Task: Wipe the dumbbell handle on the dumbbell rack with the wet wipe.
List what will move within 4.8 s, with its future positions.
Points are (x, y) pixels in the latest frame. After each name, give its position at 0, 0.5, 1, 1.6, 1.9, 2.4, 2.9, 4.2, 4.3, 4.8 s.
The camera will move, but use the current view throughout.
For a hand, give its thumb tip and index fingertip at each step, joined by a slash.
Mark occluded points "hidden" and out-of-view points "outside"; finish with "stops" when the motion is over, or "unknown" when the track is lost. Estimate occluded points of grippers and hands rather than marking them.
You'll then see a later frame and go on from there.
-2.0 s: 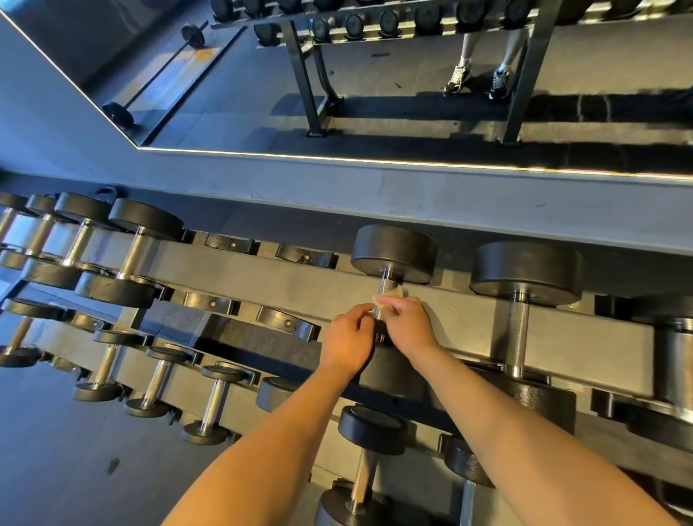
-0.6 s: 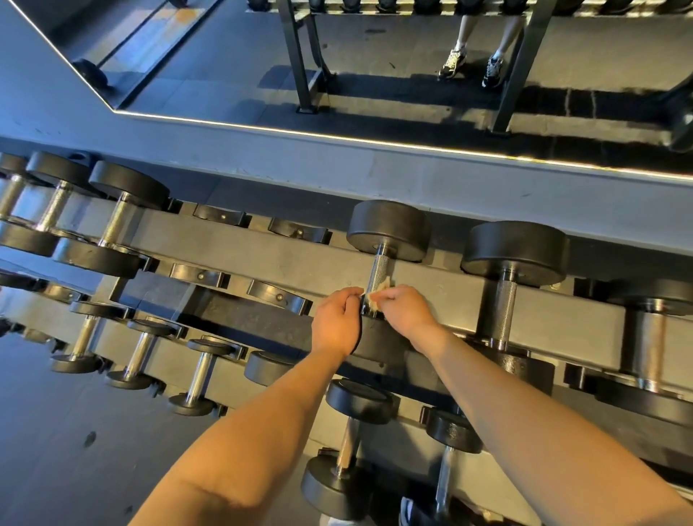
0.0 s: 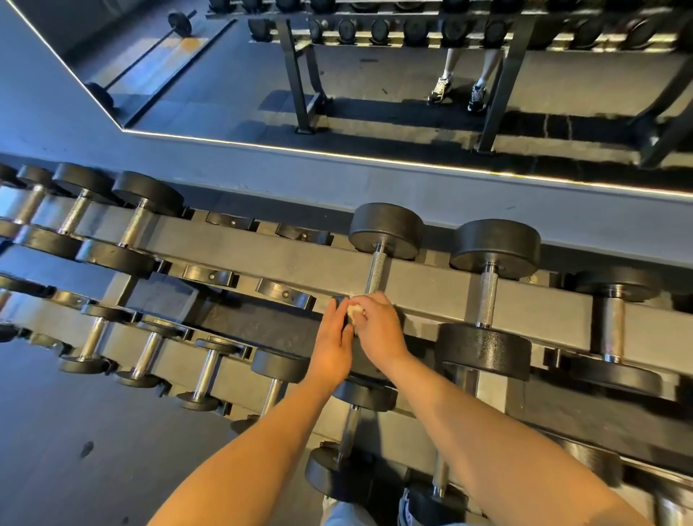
crumpled beige wet wipe: (354, 311) (363, 326) (320, 428) (315, 461) (326, 446) (349, 420) (347, 418) (350, 430) (347, 436) (336, 449)
left hand: (352, 323)/(356, 299) (349, 340)/(353, 316) (314, 431)/(320, 428) (306, 458)/(314, 447) (326, 450)/(328, 444) (346, 412)/(354, 406) (347, 413)/(347, 405) (352, 426)/(348, 424) (353, 433)/(345, 432) (338, 452)/(339, 449)
right hand: (356, 308)/(346, 301) (366, 325)/(360, 309) (333, 436)/(330, 424) (327, 464)/(328, 452) (338, 449)/(334, 442) (356, 438)/(358, 426) (357, 440)/(357, 429) (360, 445)/(359, 432) (360, 446)/(359, 432) (352, 443)/(351, 440)

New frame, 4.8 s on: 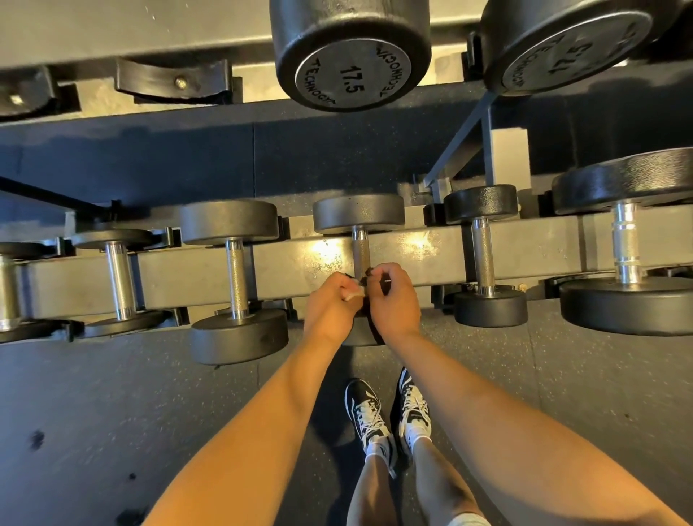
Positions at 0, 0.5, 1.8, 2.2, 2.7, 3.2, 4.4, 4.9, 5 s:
crumpled beige wet wipe: (355, 292) (376, 253) (366, 256) (365, 256) (366, 295) (373, 277) (363, 291) (360, 272) (355, 268)
left hand: (358, 294)/(359, 290) (359, 275)/(357, 257) (349, 270)/(351, 261) (346, 273)/(355, 266) (343, 289)/(355, 287) (340, 286)/(352, 285) (337, 288)/(352, 284) (358, 272)/(362, 262) (348, 264)/(351, 255)
right hand: (374, 276)/(371, 273) (387, 249)/(382, 246) (363, 252)/(365, 250) (363, 250)/(366, 246) (376, 293)/(367, 289) (366, 277)/(368, 271) (374, 296)/(366, 289) (372, 269)/(361, 266) (374, 267)/(367, 259)

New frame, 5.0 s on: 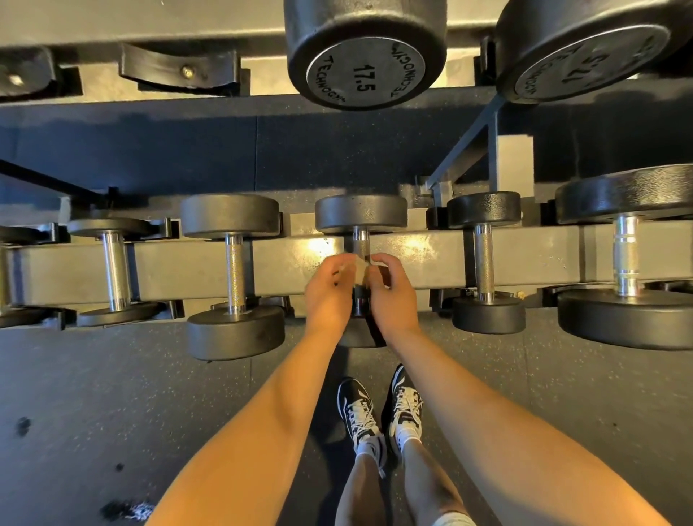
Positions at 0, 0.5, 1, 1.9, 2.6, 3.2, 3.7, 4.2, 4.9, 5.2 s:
crumpled beige wet wipe: (356, 269) (361, 249) (358, 291) (280, 298) (232, 250) (228, 252) (226, 260) (224, 245) (231, 290) (235, 294)
left hand: (349, 264)/(352, 255) (357, 251)/(351, 247) (357, 299)/(355, 297) (274, 312)/(296, 309) (218, 278)/(225, 268) (207, 280)/(220, 273) stops
right hand: (376, 269)/(369, 260) (383, 274)/(376, 267) (381, 281)/(373, 272) (281, 303)/(286, 286) (240, 254)/(238, 249) (234, 259)/(234, 249) (231, 263)/(229, 261) (231, 247)/(231, 243) (233, 292)/(232, 296) (241, 300)/(237, 297)

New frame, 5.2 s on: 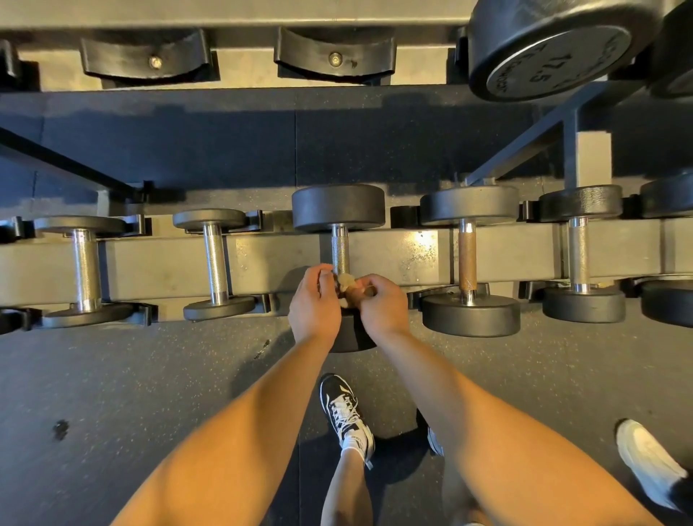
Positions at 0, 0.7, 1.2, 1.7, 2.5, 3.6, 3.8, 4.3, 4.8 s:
crumpled beige wet wipe: (348, 286) (338, 236) (343, 256) (342, 263) (347, 290) (350, 265) (337, 254) (342, 273) (342, 288)
left hand: (322, 273)/(333, 268) (328, 239)/(331, 233) (338, 255)/(339, 250) (339, 266)/(345, 264) (334, 296)/(344, 291) (343, 277)/(333, 258) (331, 282)/(329, 267) (323, 285)/(331, 277) (319, 292)/(333, 292)
right hand: (354, 292)/(350, 289) (352, 265)/(346, 260) (356, 267)/(350, 261) (359, 267)/(352, 262) (362, 278)/(356, 270) (368, 259)/(359, 253) (339, 242)/(339, 232) (354, 259)/(348, 247) (352, 275)/(349, 275)

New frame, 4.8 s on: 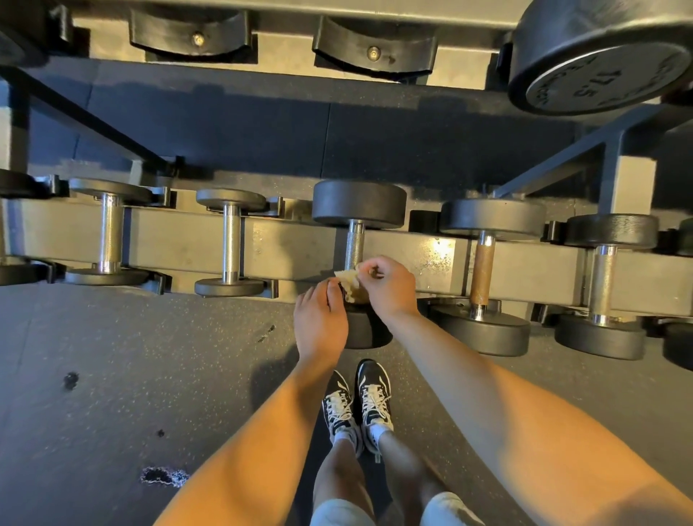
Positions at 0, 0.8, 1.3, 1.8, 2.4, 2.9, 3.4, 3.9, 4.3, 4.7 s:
crumpled beige wet wipe: (351, 284) (350, 248) (344, 251) (348, 248) (346, 279) (296, 279) (149, 342) (6, 362) outside (71, 290)
left hand: (328, 284)/(342, 287) (332, 273)/(345, 272) (326, 274)/(341, 270) (325, 276)/(338, 272) (330, 283)/(342, 279) (298, 291)/(306, 290) (166, 358)/(163, 344) outside/(4, 360) outside (50, 303)/(100, 317)
right hand: (363, 272)/(360, 272) (355, 251)/(359, 233) (352, 250)/(351, 246) (359, 243)/(359, 240) (354, 293)/(351, 289) (311, 305)/(287, 296) (159, 372)/(166, 346) (54, 390)/(42, 365) outside (81, 308)/(59, 261)

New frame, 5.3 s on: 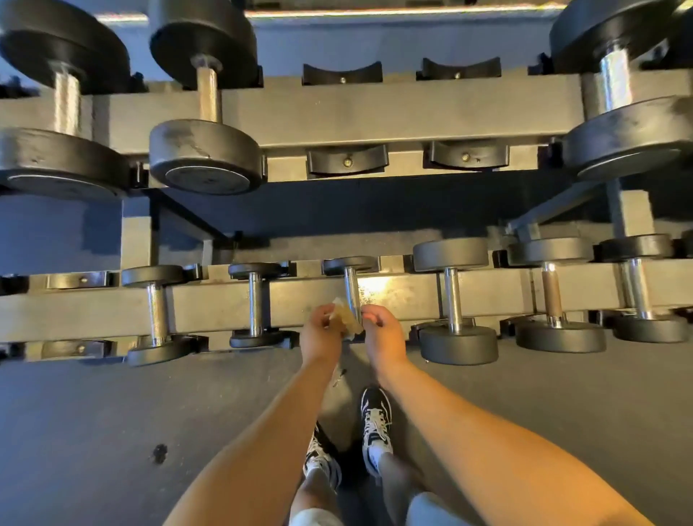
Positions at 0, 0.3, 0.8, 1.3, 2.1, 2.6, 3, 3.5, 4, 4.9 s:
crumpled beige wet wipe: (345, 318) (335, 279) (342, 299) (349, 303) (350, 314) (364, 296) (353, 286) (351, 289) (363, 293) (361, 283)
left hand: (336, 318)/(343, 310) (338, 287)/(340, 280) (348, 305)/(350, 302) (349, 308)/(356, 305) (344, 323)/(356, 318) (350, 309)/(343, 293) (350, 318)/(345, 298) stops
right hand: (367, 322)/(356, 315) (365, 304)/(356, 298) (364, 301)/(358, 294) (360, 310)/(353, 296) (361, 314)/(355, 307) (378, 295)/(367, 291) (358, 294)/(353, 287) (351, 300)/(347, 295) (358, 294)/(356, 290) (360, 285)/(360, 281)

